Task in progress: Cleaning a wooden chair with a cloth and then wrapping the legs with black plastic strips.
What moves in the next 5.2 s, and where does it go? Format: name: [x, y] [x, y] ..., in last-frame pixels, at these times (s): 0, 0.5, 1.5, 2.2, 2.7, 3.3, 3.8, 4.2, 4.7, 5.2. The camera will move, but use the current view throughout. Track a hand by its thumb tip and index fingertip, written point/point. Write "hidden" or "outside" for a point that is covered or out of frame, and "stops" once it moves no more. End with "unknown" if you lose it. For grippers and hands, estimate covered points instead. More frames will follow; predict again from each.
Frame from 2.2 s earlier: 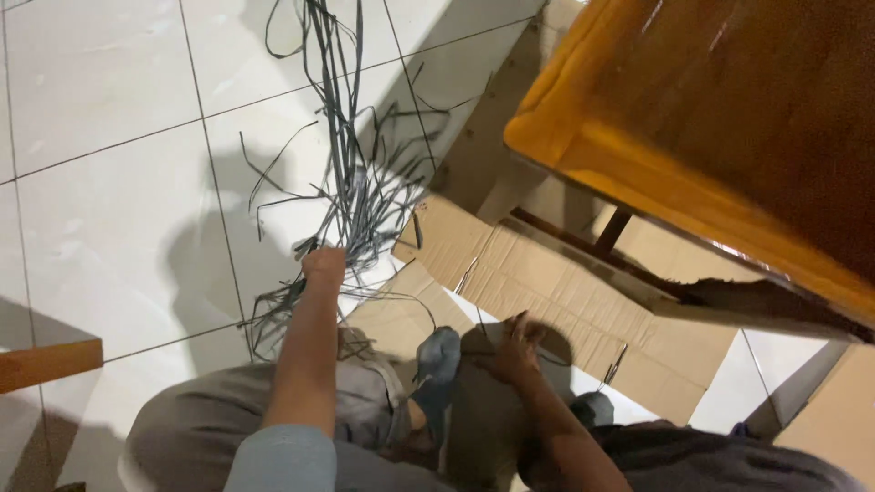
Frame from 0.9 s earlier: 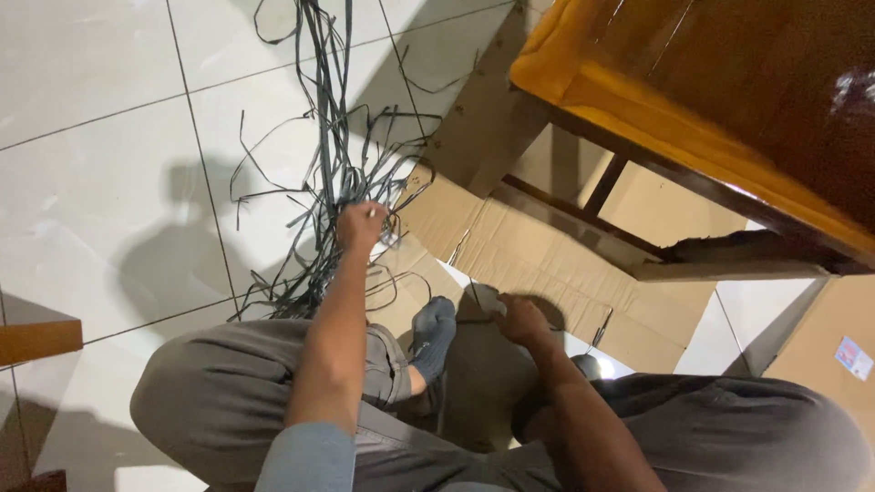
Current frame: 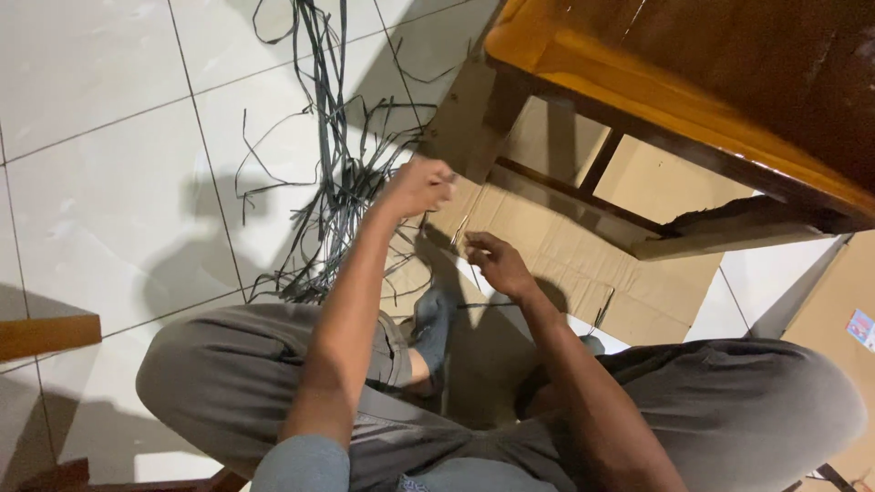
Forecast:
thin black plastic strip: [473, 262] [477, 263] [472, 265] [474, 262] [475, 262] [476, 253] [534, 211] [612, 238] [709, 298] [752, 303]
bent black plastic strip: [444, 182] [465, 191] stops
left hand: [452, 189]/[449, 184] [404, 259]/[395, 252] [411, 273]/[411, 239] [380, 241]/[373, 240] [344, 235]/[340, 233] [453, 189]/[446, 175] [541, 199]/[533, 190] [600, 204]/[594, 197] [717, 292]/[707, 289] [745, 273]/[737, 269]
right hand: [471, 251]/[469, 236] [491, 274]/[490, 266] [483, 274]/[480, 268] [482, 276]/[479, 269] [484, 279]/[482, 270] [488, 242]/[484, 238] [530, 224]/[525, 222] [630, 258]/[625, 271] [730, 307]/[720, 300] [768, 339]/[758, 346]

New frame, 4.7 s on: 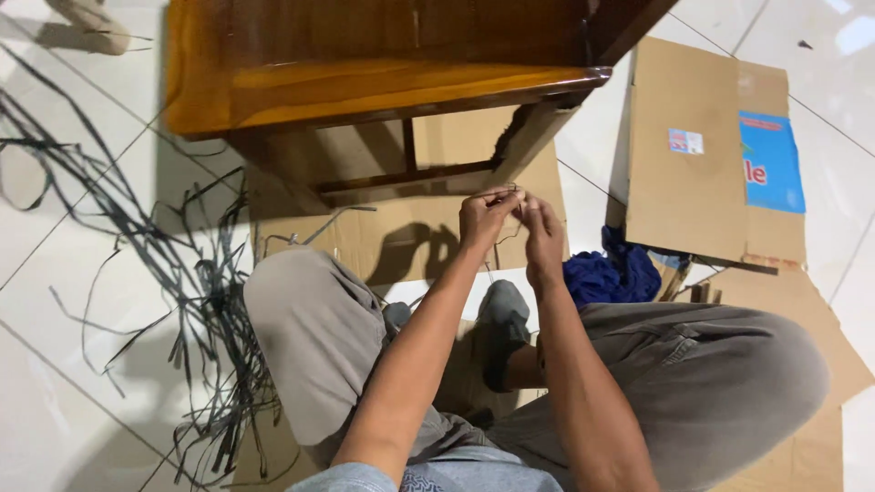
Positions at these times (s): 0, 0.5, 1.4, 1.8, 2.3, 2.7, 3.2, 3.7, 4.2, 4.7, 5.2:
thin black plastic strip: [518, 202] [547, 186] [570, 104] [561, 117] [540, 131] [539, 128] [532, 127] [532, 131] [543, 128] [548, 127] [552, 132]
left hand: [523, 193]/[517, 193] [527, 167]/[522, 166] [524, 142]/[520, 128] [513, 145]/[515, 136] [502, 139]/[490, 125] [510, 129]/[500, 120] [498, 131]/[493, 125] [516, 137]/[516, 139] [525, 138]/[530, 143] [524, 133]/[523, 134] [535, 146]/[535, 144]
right hand: [531, 202]/[525, 199] [574, 208]/[572, 218] [594, 97]/[587, 101] [558, 117]/[558, 110] [527, 132]/[544, 113] [527, 134]/[541, 116] [527, 136]/[545, 118] [530, 132]/[548, 122] [557, 137]/[555, 124] [562, 138]/[557, 126] [567, 141]/[558, 138]

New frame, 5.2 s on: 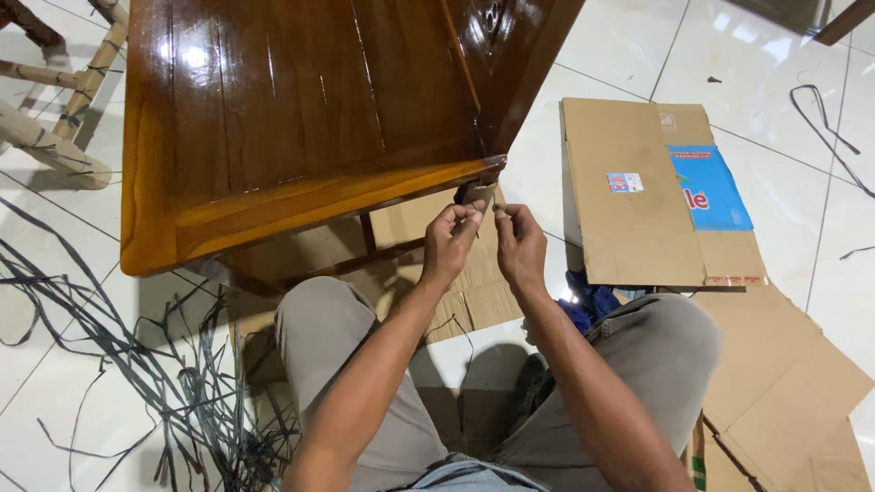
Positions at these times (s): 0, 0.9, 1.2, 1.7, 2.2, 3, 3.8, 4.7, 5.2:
thin black plastic strip: [488, 206] [485, 222] [484, 227] [483, 217] [482, 221] [474, 219] stops
left hand: [477, 219]/[478, 217] [486, 222]/[486, 221] [486, 226]/[485, 222] [482, 230]/[486, 227] [473, 236]/[480, 229] [463, 224]/[463, 225] [457, 205]/[467, 216] [467, 211]/[469, 214] [468, 224]/[468, 216]
right hand: [501, 214]/[494, 211] [488, 230]/[485, 232] [482, 242]/[485, 245] [489, 217]/[491, 213] [485, 218]/[485, 223] [478, 227]/[475, 218] [475, 218]/[477, 224] [476, 222]/[481, 216] [475, 225]/[476, 223]

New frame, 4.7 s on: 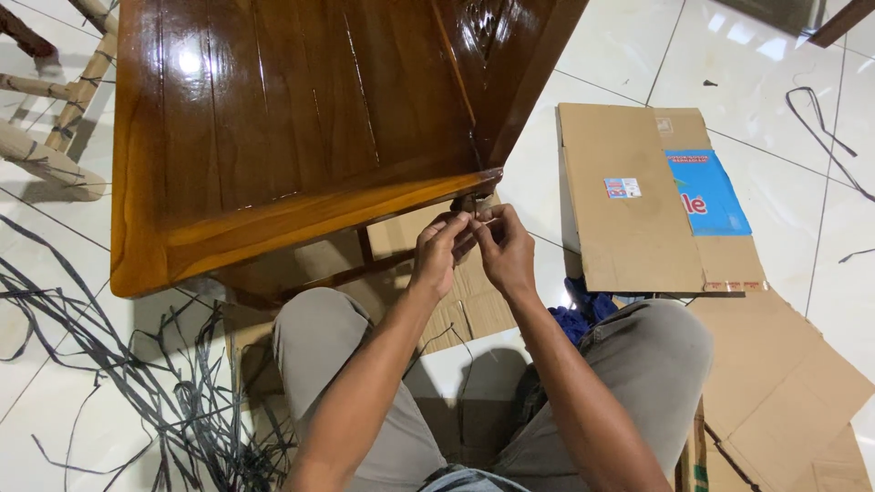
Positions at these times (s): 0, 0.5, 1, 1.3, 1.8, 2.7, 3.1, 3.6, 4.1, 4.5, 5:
left hand: [466, 215]/[468, 218] [466, 227]/[467, 220] [466, 229]/[465, 224] [459, 219]/[455, 220] [443, 217]/[441, 229] [446, 215]/[449, 220] [456, 217]/[456, 222] [455, 213]/[456, 208] [456, 213]/[456, 210] [479, 223]/[478, 226] [485, 231]/[484, 229]
right hand: [475, 226]/[480, 220] [473, 229]/[475, 227] [478, 229]/[481, 223] [486, 222]/[491, 220] [495, 216]/[500, 221] [500, 210]/[504, 215] [501, 204]/[506, 208] [502, 216]/[505, 220] [491, 231]/[493, 234] [482, 240]/[485, 239] [488, 240]/[489, 238]

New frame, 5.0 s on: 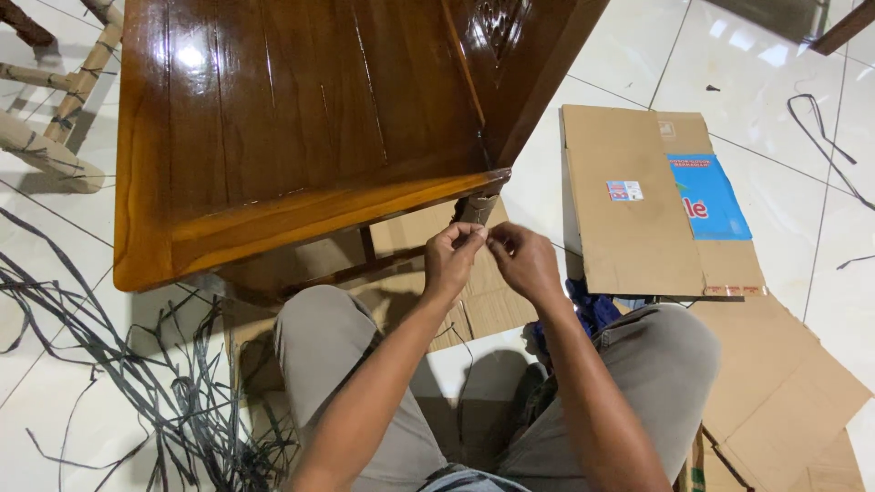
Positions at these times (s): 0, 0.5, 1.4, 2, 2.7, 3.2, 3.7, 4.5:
thin black plastic strip: [487, 232] [484, 223] [480, 218] stops
left hand: [486, 235]/[485, 232] [481, 241]/[484, 238] [460, 219]/[469, 222] [475, 211]/[474, 214] [479, 208]/[474, 212] [475, 212]/[478, 220] [476, 224]/[476, 221] [474, 216]/[478, 223]
right hand: [489, 244]/[491, 242] [488, 221]/[486, 224] [484, 221]/[486, 219] [481, 222]/[482, 218] [489, 217]/[489, 216] [483, 218]/[485, 218] [484, 217]/[485, 221] [491, 214]/[490, 218]

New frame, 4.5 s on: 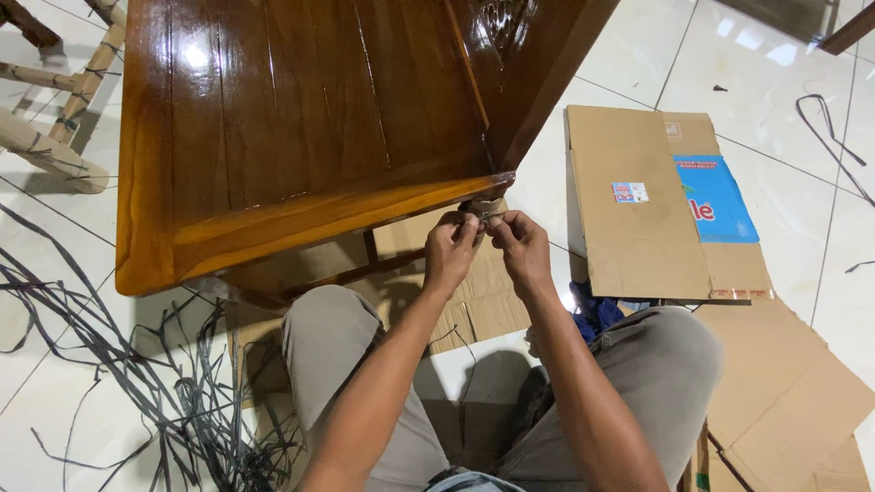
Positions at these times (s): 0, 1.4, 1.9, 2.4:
left hand: [474, 221]/[478, 228] [465, 215]/[460, 210] [465, 207]/[457, 230] [463, 211]/[453, 205]
right hand: [492, 219]/[491, 223] [491, 228]/[492, 228] [491, 229]/[488, 236] [491, 236]/[490, 242]

